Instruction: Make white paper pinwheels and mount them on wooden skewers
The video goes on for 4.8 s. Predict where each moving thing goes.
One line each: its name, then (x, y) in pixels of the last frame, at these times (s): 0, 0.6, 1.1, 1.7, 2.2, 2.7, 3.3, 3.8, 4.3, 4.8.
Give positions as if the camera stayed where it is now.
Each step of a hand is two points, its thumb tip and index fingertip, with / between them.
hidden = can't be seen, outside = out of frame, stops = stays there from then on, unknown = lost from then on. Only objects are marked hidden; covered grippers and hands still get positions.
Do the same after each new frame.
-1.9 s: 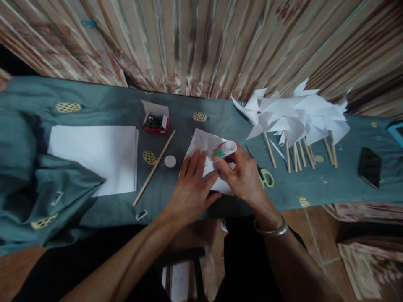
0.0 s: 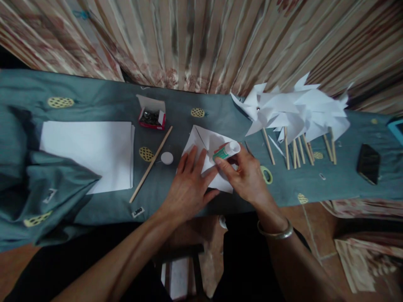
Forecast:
green and white glue stick: (225, 152) (221, 152) (222, 148) (248, 145) (207, 159) (207, 161) (195, 171) (128, 151) (150, 158) (150, 158)
white glue stick cap: (167, 158) (167, 158) (167, 158) (169, 159) (172, 160) (174, 165) (170, 177) (154, 176) (138, 175) (138, 175)
left hand: (215, 191)/(218, 167) (215, 191)/(218, 167) (215, 191)/(216, 169) (190, 170)/(195, 150) (176, 168)/(172, 152) (178, 174)/(174, 156) (181, 183)/(178, 167) (126, 160)/(123, 159) (195, 192)/(201, 181) (207, 186)/(208, 183)
right hand: (216, 159)/(219, 153) (212, 159)/(215, 152) (212, 154)/(216, 149) (247, 142)/(245, 142) (219, 156)/(214, 152) (212, 160)/(208, 154) (197, 172)/(194, 166) (219, 164)/(213, 154) (239, 178)/(231, 172) (236, 187)/(225, 176)

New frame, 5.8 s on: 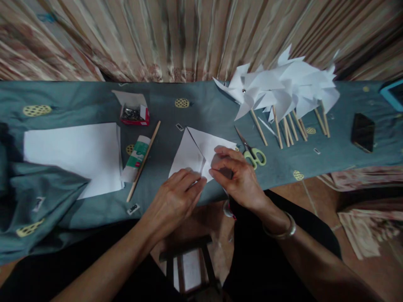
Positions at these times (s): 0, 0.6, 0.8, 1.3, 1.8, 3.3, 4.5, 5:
left hand: (201, 188)/(207, 183) (202, 188)/(207, 181) (202, 188)/(207, 181) (202, 188)/(206, 181) (201, 187)/(205, 184) (199, 190)/(201, 189) (187, 191)/(190, 182) (193, 193)/(198, 183)
right hand: (212, 171)/(211, 172) (213, 170)/(212, 172) (212, 170)/(211, 172) (213, 174)/(200, 166) (219, 167)/(203, 162) (223, 182)/(215, 176) (209, 174)/(209, 176) (203, 169)/(204, 172)

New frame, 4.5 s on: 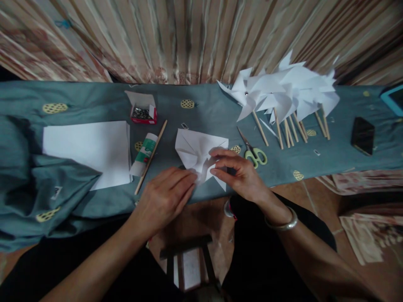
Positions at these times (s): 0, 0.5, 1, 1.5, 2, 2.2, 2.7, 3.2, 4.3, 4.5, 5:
left hand: (192, 186)/(195, 177) (197, 187)/(202, 178) (197, 185)/(201, 178) (197, 184)/(200, 179) (197, 184)/(200, 181) (197, 184)/(199, 182) (197, 184)/(200, 182) (197, 184)/(199, 181) (204, 187)/(204, 188) (203, 188)/(203, 187) (202, 191)/(207, 181)
right hand: (212, 171)/(212, 173) (207, 166)/(208, 169) (205, 164)/(207, 168) (205, 164)/(206, 167) (204, 163)/(206, 166) (204, 163)/(203, 163) (204, 170)/(194, 162) (217, 155)/(206, 142) (234, 174)/(215, 166) (225, 182)/(214, 174) (210, 170)/(208, 173)

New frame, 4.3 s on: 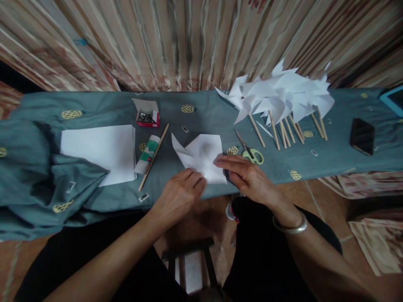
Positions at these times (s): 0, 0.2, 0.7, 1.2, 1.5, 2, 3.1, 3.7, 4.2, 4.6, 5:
white slit paper square for a pinwheel: (203, 158) (202, 159) (202, 158) (200, 158) (200, 158) (200, 158) (200, 158) (199, 161) (198, 161) (194, 159) (193, 158)
left hand: (202, 185)/(202, 185) (201, 185)/(202, 184) (200, 188)/(205, 179) (200, 185)/(202, 182) (199, 184)/(201, 183) (199, 184)/(201, 183) (199, 183)/(200, 182) (181, 166)/(187, 163) (202, 185)/(202, 184) (196, 184)/(199, 181) (197, 187)/(201, 176)
right hand: (230, 172)/(213, 165) (222, 180)/(211, 172) (208, 169)/(206, 171) (204, 163)/(201, 167) (204, 163)/(201, 166) (203, 163)/(201, 165) (209, 173)/(195, 165) (226, 161)/(219, 152) (224, 164)/(220, 163) (215, 172)/(209, 167) (203, 164)/(201, 164)

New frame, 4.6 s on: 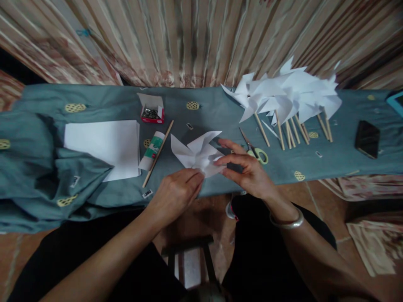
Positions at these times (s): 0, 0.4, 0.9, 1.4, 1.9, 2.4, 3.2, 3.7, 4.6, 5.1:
white slit paper square for a pinwheel: (200, 157) (198, 156) (198, 156) (197, 156) (196, 156) (194, 156) (191, 160) (194, 157) (201, 146) (208, 141)
left hand: (201, 182)/(203, 179) (202, 184)/(206, 173) (201, 182)/(203, 180) (200, 182)/(202, 181) (200, 183)/(201, 183) (191, 175)/(193, 172) (179, 177)/(187, 170) (191, 211)/(184, 195) (175, 141)/(195, 144) (212, 149)/(206, 141)
right hand: (219, 170)/(214, 165) (208, 161)/(206, 162) (207, 161)/(205, 164) (206, 162)/(202, 162) (205, 165)/(195, 161) (207, 173)/(192, 162) (207, 169)/(194, 160) (206, 170)/(194, 161) (214, 167)/(202, 147) (222, 170)/(210, 142)

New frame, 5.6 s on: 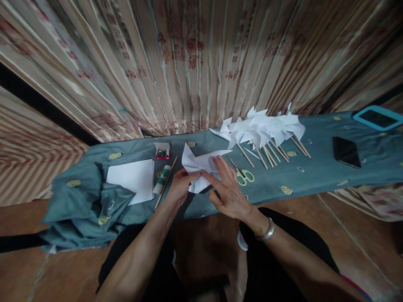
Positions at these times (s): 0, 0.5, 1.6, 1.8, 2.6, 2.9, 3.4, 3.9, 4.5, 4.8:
white slit paper square for a pinwheel: (201, 170) (208, 171) (210, 177) (209, 175) (124, 150) (104, 152) (101, 152) (110, 150) (114, 150) (115, 149)
left hand: (204, 173)/(200, 170) (207, 174)/(202, 169) (211, 178)/(205, 175) (209, 177)/(204, 172) (129, 153)/(123, 152) (110, 156)/(103, 152) (106, 156)/(101, 155) (114, 155)/(108, 153) (117, 153)/(112, 153) (119, 153)/(113, 154)
right hand: (211, 190)/(201, 172) (216, 171)/(219, 155) (209, 178)/(208, 170) (208, 177)/(208, 169) (198, 171)/(200, 172) (169, 157)/(166, 159) (163, 154)/(163, 154) (162, 154)/(161, 152) (165, 153)/(162, 151) (165, 152)/(163, 154)

